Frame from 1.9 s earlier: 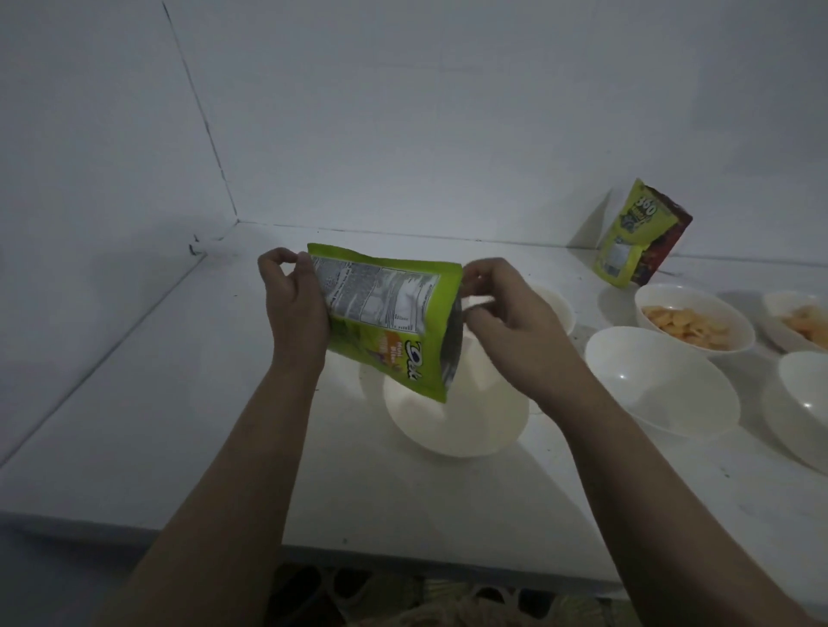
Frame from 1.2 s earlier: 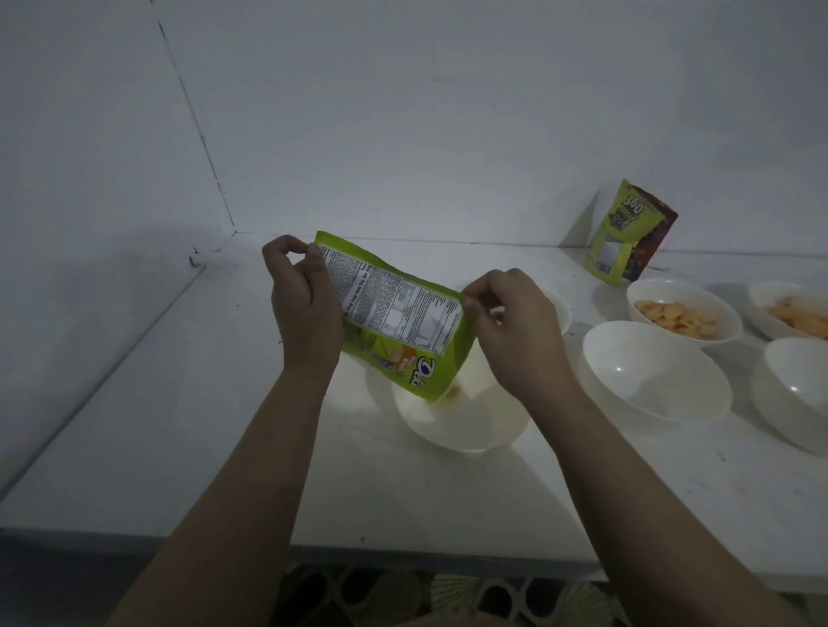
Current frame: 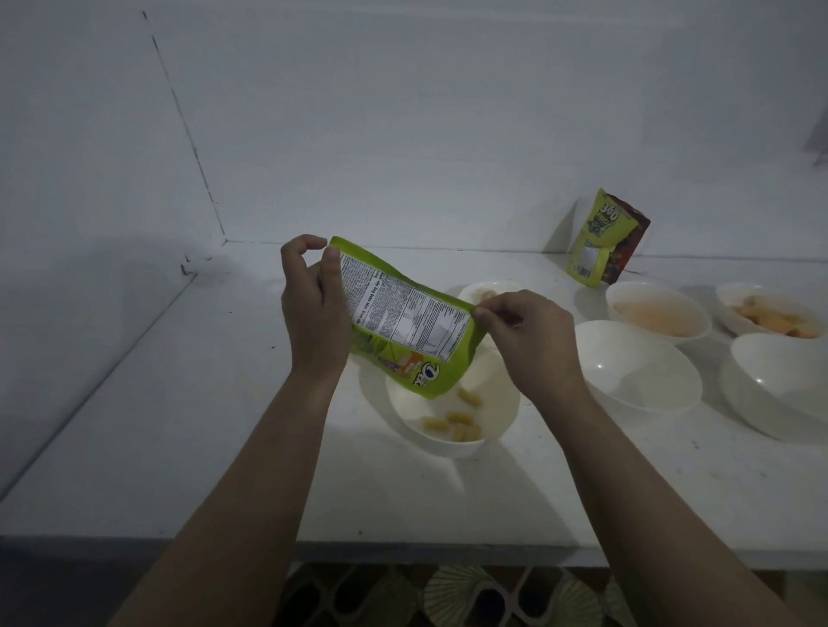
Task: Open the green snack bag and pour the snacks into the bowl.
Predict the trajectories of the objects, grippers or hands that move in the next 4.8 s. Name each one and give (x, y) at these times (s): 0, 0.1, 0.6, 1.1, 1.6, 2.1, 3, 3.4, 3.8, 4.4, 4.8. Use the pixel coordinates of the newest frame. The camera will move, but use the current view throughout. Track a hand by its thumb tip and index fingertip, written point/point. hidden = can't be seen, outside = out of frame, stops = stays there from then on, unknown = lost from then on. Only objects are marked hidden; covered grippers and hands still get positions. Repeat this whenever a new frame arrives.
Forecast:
green snack bag: (402, 321) (402, 320) (394, 320) (398, 323) (404, 316) (424, 327) (449, 313) (457, 334) (474, 304) (491, 292) outside
left hand: (327, 248)/(326, 250) (328, 247)/(326, 251) (325, 244)/(324, 251) (328, 244)/(329, 252) (337, 239)/(335, 248) (388, 243)/(394, 242) (417, 245)/(423, 250) (427, 264)/(419, 275) (453, 340)/(455, 307) (464, 299)/(446, 267) (740, 402)/(728, 352)
right hand: (480, 305)/(474, 312) (480, 308)/(475, 312) (472, 310)/(468, 317) (476, 314)/(470, 321) (474, 318)/(471, 324) (436, 275)/(431, 299) (521, 275)/(499, 264) (487, 275)/(478, 282) (522, 246)/(506, 251) (503, 344)/(522, 327) outside

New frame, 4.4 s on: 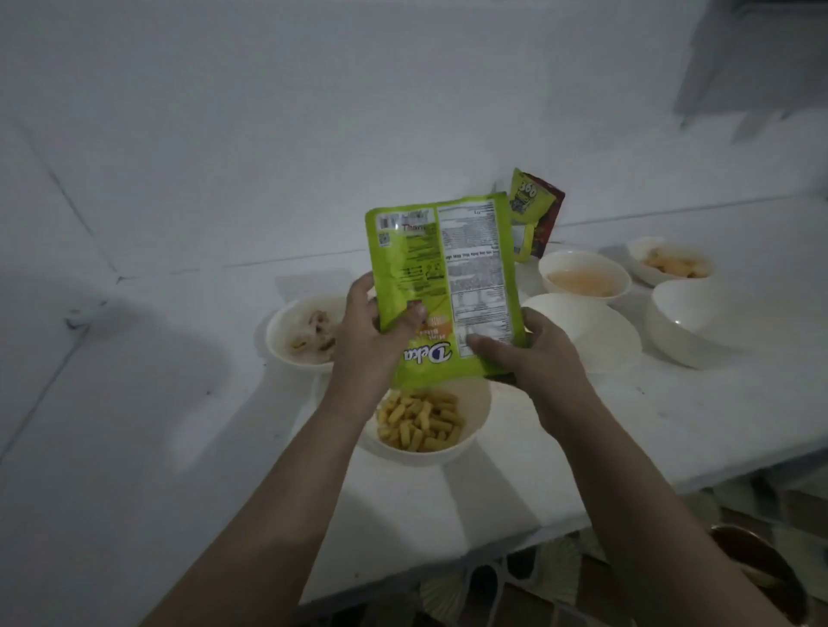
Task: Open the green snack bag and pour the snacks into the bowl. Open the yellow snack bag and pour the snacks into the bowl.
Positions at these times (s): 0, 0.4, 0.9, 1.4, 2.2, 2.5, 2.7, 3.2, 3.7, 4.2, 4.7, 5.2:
green snack bag: (446, 290) (701, 317) outside (811, 615) (729, 584) stops
yellow snack bag: (527, 212) (527, 212) (527, 212) (527, 212) (527, 212) (527, 212) (527, 212) (527, 212) (522, 209) (510, 214) (588, 182) outside
left hand: (420, 302)/(394, 271) (688, 353)/(668, 308) outside outside outside outside outside (605, 216)/(618, 205) (503, 203)/(499, 208) (515, 200)/(512, 203) (603, 162)/(600, 163) outside
right hand: (468, 340)/(481, 319) (783, 390)/outside outside outside outside outside outside (690, 205)/(692, 191) (543, 205)/(553, 193) (526, 206)/(532, 200) (635, 166)/(622, 165) outside

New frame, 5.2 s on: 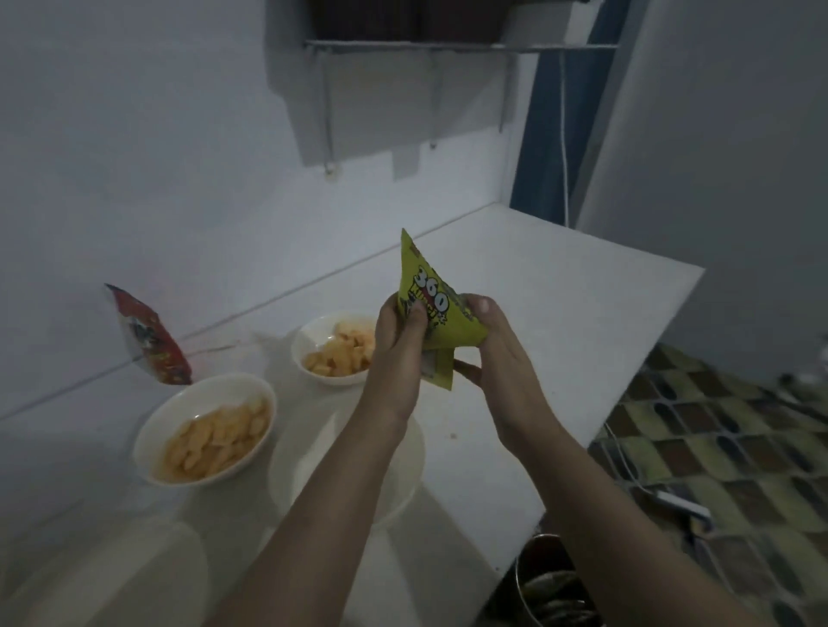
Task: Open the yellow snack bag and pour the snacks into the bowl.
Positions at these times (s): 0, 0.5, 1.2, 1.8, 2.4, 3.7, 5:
yellow snack bag: (433, 312) (492, 339) (470, 357) (473, 364) (477, 364) (479, 367) (403, 322)
left hand: (420, 301)/(430, 292) (517, 316)/(488, 303) (488, 323)/(492, 340) (498, 328)/(502, 350) (494, 341)/(505, 360) (488, 329)/(492, 345) (379, 294)/(385, 319)
right hand: (477, 301)/(441, 308) (527, 327)/(510, 310) (504, 340)/(482, 317) (500, 337)/(487, 338) (504, 341)/(506, 357) (506, 334)/(519, 352) (475, 287)/(480, 308)

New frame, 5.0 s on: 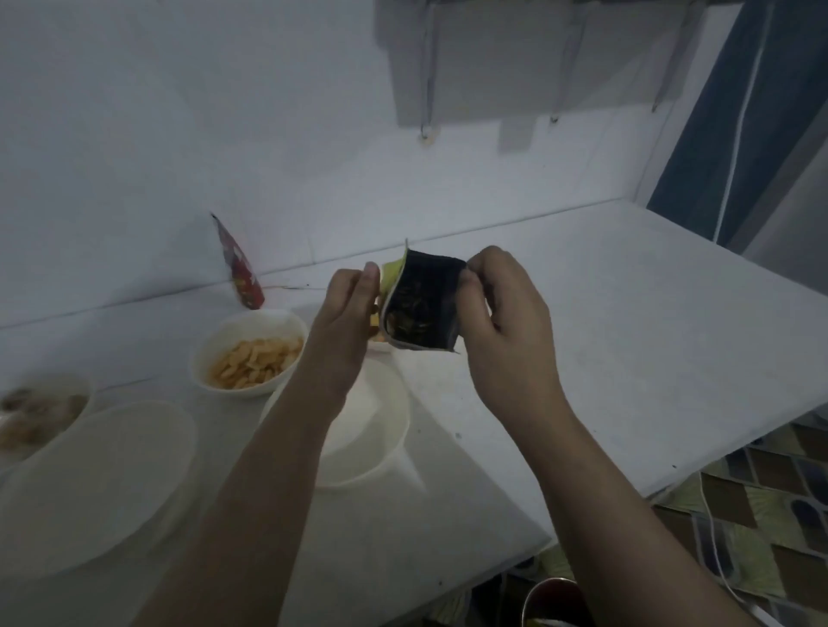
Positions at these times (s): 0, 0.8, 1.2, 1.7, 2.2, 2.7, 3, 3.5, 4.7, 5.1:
yellow snack bag: (418, 300) outside outside outside outside outside outside outside outside outside
left hand: (376, 262)/(386, 290) outside outside outside outside outside outside outside outside outside
right hand: (469, 276)/(466, 301) (24, 358)/(38, 378) outside outside (18, 415)/(9, 421) (47, 411)/(32, 421) (52, 412)/(32, 421) (69, 414)/(69, 412) (84, 429)/(68, 434) (77, 433)/(54, 440)

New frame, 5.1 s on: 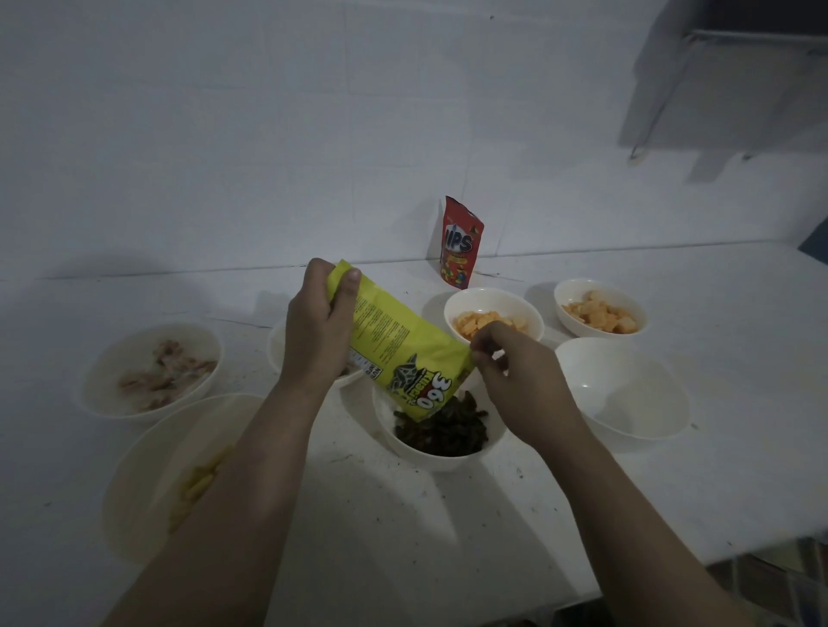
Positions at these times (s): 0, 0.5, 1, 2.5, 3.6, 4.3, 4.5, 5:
yellow snack bag: (396, 344) (401, 343) (402, 338) (448, 339) (477, 308) (424, 305) (472, 283) outside
left hand: (352, 269)/(346, 289) (361, 268)/(352, 290) (357, 264)/(353, 289) (446, 291)/(433, 280) (445, 355)/(443, 324) (388, 274)/(397, 266) (415, 283)/(393, 263) (746, 378)/(734, 358)
right hand: (475, 354)/(466, 355) (481, 355)/(475, 355) (485, 356)/(477, 356) (508, 294)/(475, 285) (523, 261)/(518, 263) (444, 371)/(446, 353) (490, 347)/(505, 329) outside

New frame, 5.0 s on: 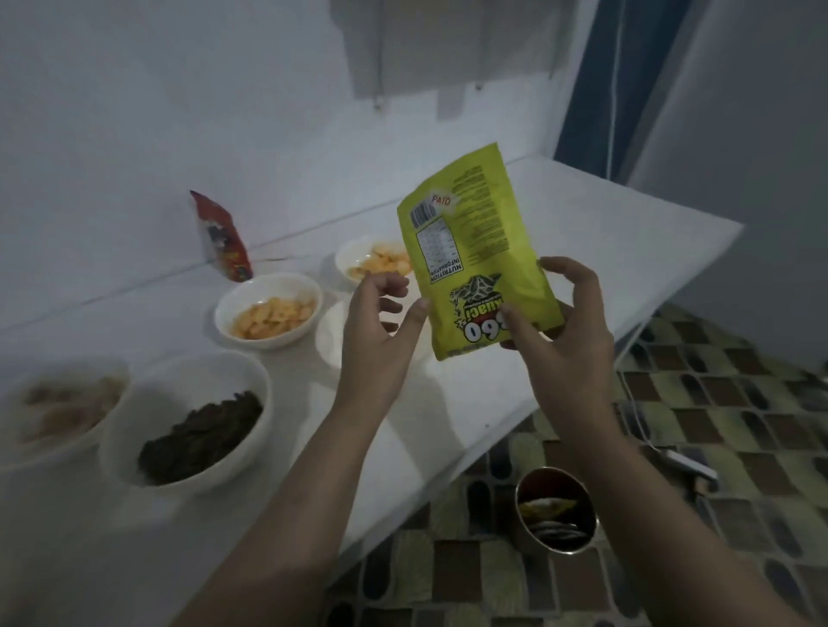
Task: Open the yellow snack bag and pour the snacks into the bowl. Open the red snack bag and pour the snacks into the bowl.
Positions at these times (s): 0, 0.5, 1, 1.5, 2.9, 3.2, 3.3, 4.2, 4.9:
yellow snack bag: (475, 255) (700, 400) (613, 505) (553, 503) hidden hidden hidden hidden hidden
red snack bag: (222, 238) (222, 238) (222, 238) (222, 238) (222, 238) (222, 238) (222, 238) (223, 209) (438, 193)
left hand: (425, 297)/(408, 284) (644, 416)/(630, 404) (566, 481)/(563, 471) (535, 477)/(531, 464) (296, 215)/(296, 200) (189, 213)/(187, 208) (180, 213)/(178, 211) (213, 201)/(222, 203) (434, 172)/(429, 163)
right hand: (505, 304)/(540, 267) (737, 441)/(766, 420) (633, 515)/(648, 513) (571, 495)/(582, 499) (383, 216)/(376, 201) (272, 206)/(270, 200) (256, 206)/(256, 202) (238, 196)/(231, 221) (453, 161)/(434, 153)

